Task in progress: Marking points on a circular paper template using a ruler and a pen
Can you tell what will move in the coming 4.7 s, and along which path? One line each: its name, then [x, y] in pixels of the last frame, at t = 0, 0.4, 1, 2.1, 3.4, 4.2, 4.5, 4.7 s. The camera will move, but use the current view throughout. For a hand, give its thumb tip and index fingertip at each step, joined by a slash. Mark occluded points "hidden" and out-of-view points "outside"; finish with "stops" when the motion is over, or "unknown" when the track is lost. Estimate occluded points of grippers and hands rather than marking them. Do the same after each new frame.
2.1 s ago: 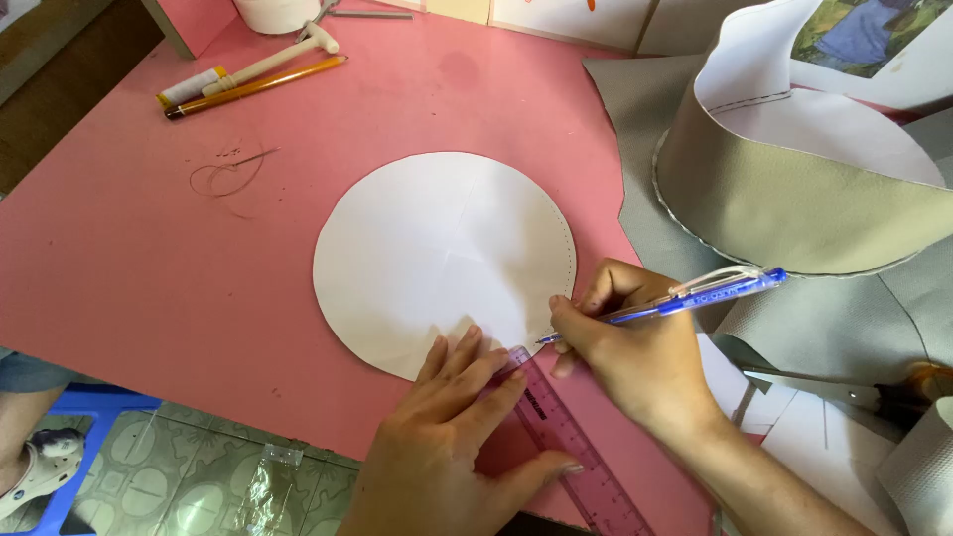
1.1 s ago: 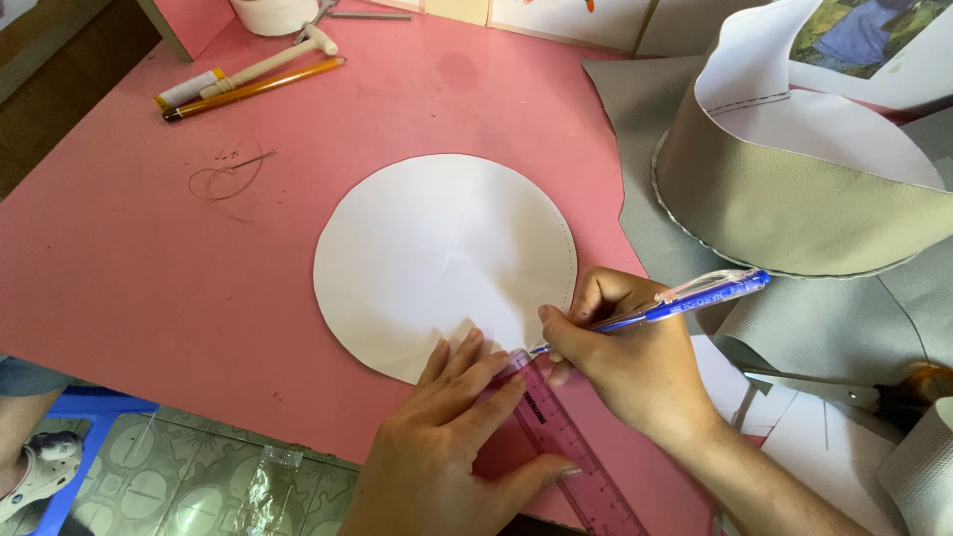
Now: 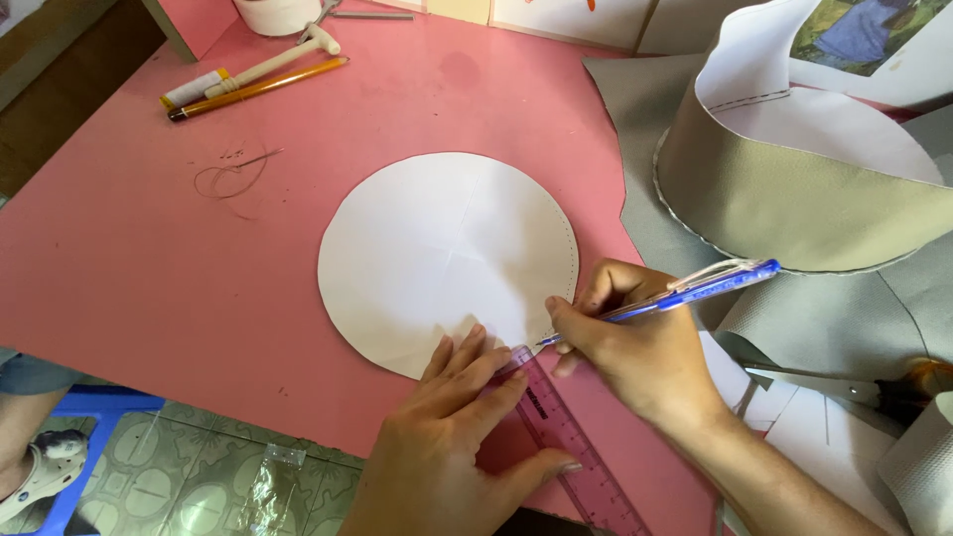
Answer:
blue ballpoint pen: [660, 302] [688, 316] [654, 316] [646, 320] [680, 301] [672, 325] [667, 311] [665, 313]
pink transparent ruler: [575, 447] [565, 446] [565, 443] [559, 435] [588, 448] [609, 445] stops
white circular paper template: [448, 268] [448, 268] [448, 268] [448, 268] [425, 304] stops
left hand: [576, 458]/[530, 377] [567, 463]/[523, 381] [570, 463]/[527, 375] [569, 460]/[525, 377] [616, 462]/[538, 389] [637, 480]/[541, 396] stops
right hand: [548, 302]/[590, 330] [563, 288]/[617, 331] [545, 310]/[586, 338] [536, 313]/[579, 343] [559, 285]/[600, 318] [549, 318]/[611, 343] [553, 307]/[600, 339] [552, 308]/[597, 341]

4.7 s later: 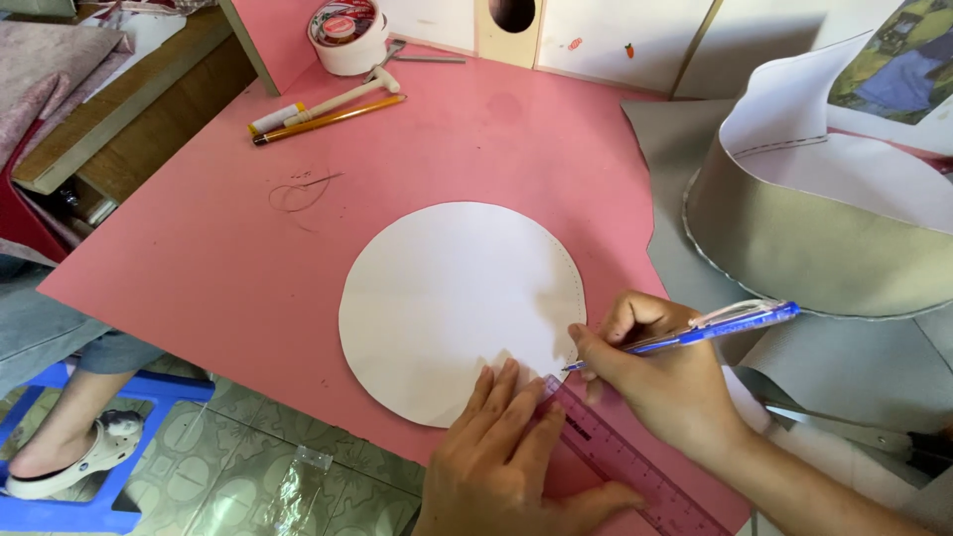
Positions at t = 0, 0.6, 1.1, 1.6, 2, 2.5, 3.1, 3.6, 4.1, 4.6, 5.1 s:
blue ballpoint pen: [679, 338] [674, 340] [673, 338] [674, 339] [670, 341] [677, 336] [684, 341] [686, 341] [673, 355] [662, 349] [673, 346]
pink transparent ruler: [621, 462] [629, 462] [630, 459] [629, 460] [628, 460] [628, 461] [621, 464] [613, 470] stops
left hand: [648, 495]/[559, 406] [649, 494]/[564, 403] [648, 489]/[566, 402] [647, 491]/[567, 403] [647, 491]/[567, 404] [656, 493]/[568, 403] [628, 480]/[557, 409] [626, 466]/[557, 412] stops
right hand: [572, 327]/[613, 360] [570, 332]/[621, 358] [569, 331]/[616, 359] [570, 333]/[618, 361] [566, 336]/[618, 361] [572, 329]/[617, 359] [577, 332]/[620, 364] [576, 328]/[625, 362] [562, 341]/[609, 374] [554, 342]/[595, 371] [567, 333]/[611, 365]

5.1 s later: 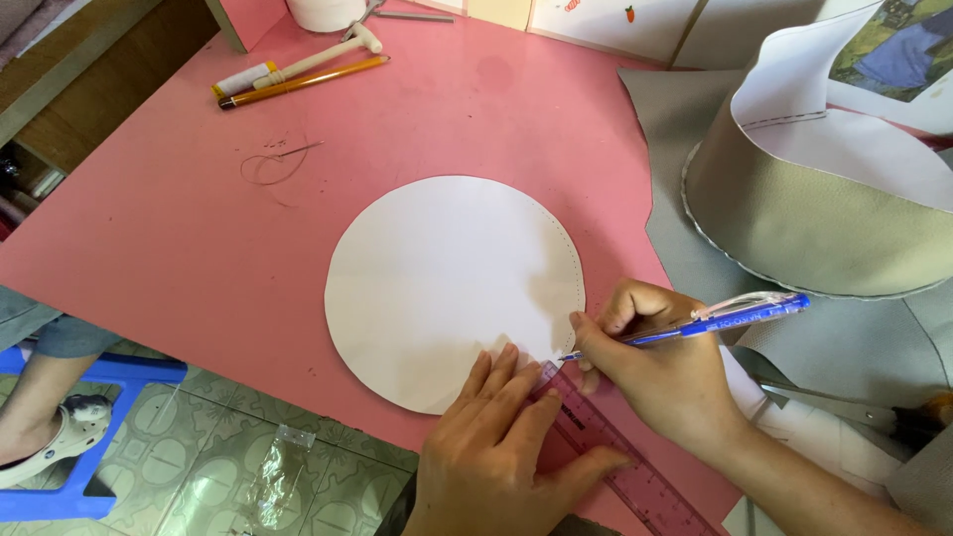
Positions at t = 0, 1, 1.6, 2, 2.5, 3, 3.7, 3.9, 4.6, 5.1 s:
blue ballpoint pen: [683, 331] [676, 331] [675, 333] [674, 332] [690, 320] [696, 345] [670, 334] [670, 334] [684, 356] [676, 351]
pink transparent ruler: [618, 453] [619, 450] [621, 453] [620, 454] [615, 449] [611, 451] [610, 447] [610, 449] [601, 453] [599, 453]
right hand: [572, 317]/[618, 349] [563, 321]/[610, 353] [563, 324]/[606, 353] [566, 322]/[607, 352] [578, 306]/[623, 338] [572, 323]/[625, 357] [560, 324]/[603, 357] [560, 326]/[600, 357] [560, 335]/[606, 367] [561, 329]/[599, 366]

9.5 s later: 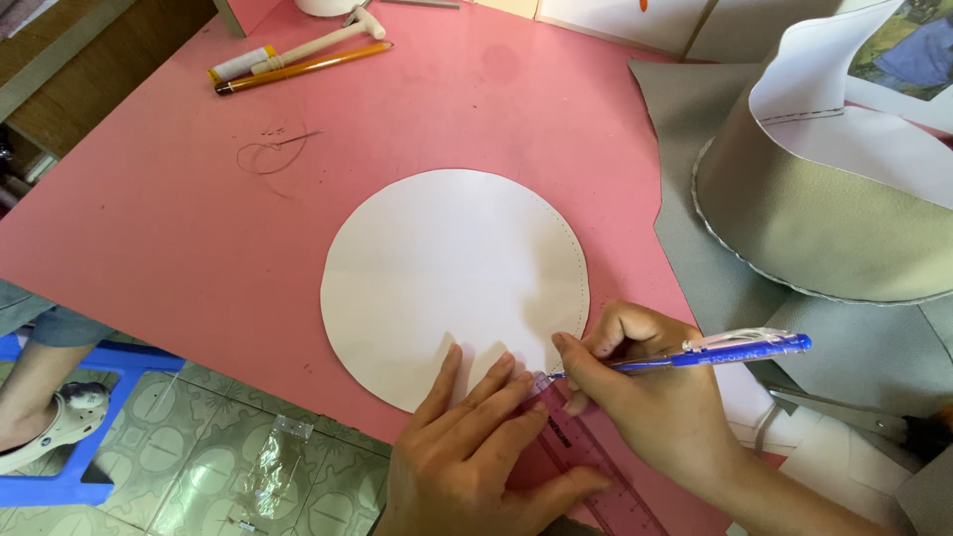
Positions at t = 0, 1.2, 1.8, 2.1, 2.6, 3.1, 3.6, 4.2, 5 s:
blue ballpoint pen: [679, 359] [680, 360] [675, 363] [692, 355] [739, 413] [784, 348] [704, 361] [694, 336] [682, 344]
pink transparent ruler: [590, 457] [585, 461] [586, 461] [586, 463] [568, 452] [611, 474] [626, 471] [619, 443] [625, 446]
white circular paper template: [454, 293] [454, 293] [454, 293] [454, 293] [451, 298] [441, 313] stops
left hand: [618, 478]/[549, 413] [615, 485]/[542, 419] [615, 487]/[545, 412] [612, 481]/[543, 423] [603, 480]/[528, 377] [623, 478]/[553, 406] [651, 486]/[562, 407] [653, 475]/[558, 405] [652, 471]/[559, 409]
right hand: [558, 339]/[592, 374] [557, 341]/[596, 375] [554, 344]/[592, 377] [568, 332]/[617, 365] [619, 336]/[647, 396] [739, 271]/[663, 337] [569, 333]/[619, 341] [567, 329]/[625, 355] [561, 336]/[611, 365]

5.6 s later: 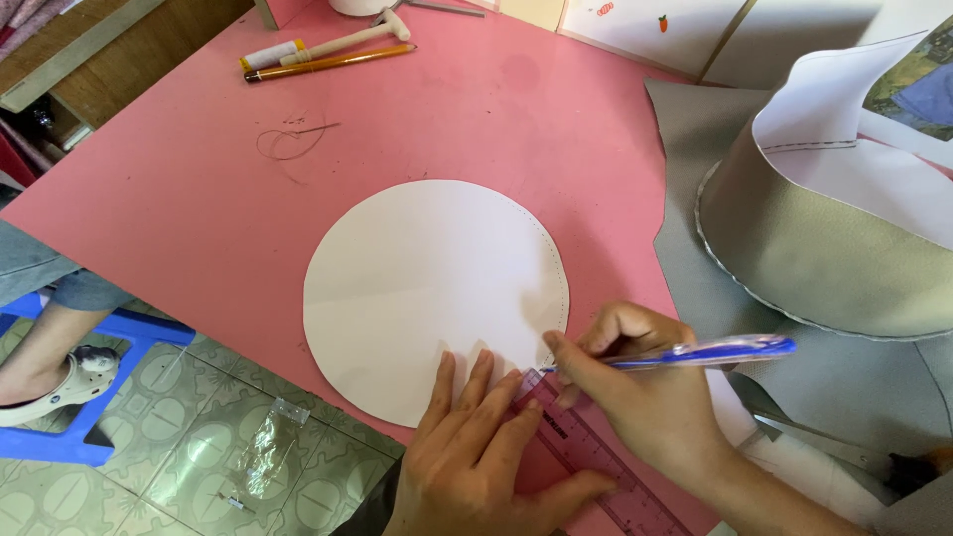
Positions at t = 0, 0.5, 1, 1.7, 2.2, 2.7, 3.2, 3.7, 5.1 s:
blue ballpoint pen: [667, 357] [668, 363] [664, 360] [658, 361] [663, 358] [670, 357] [667, 359] [660, 364] [710, 365]
left hand: [622, 482]/[540, 408] [617, 485]/[534, 418] [617, 489]/[532, 421] [615, 486]/[533, 420] [614, 488]/[532, 421] [607, 496]/[526, 422] stops
right hand: [550, 338]/[598, 369] [549, 344]/[600, 373] [547, 343]/[593, 372] [543, 345]/[585, 376] [549, 340]/[591, 371] [551, 337]/[592, 373] [549, 339]/[591, 375] [544, 347]/[594, 373] [587, 305]/[633, 346]

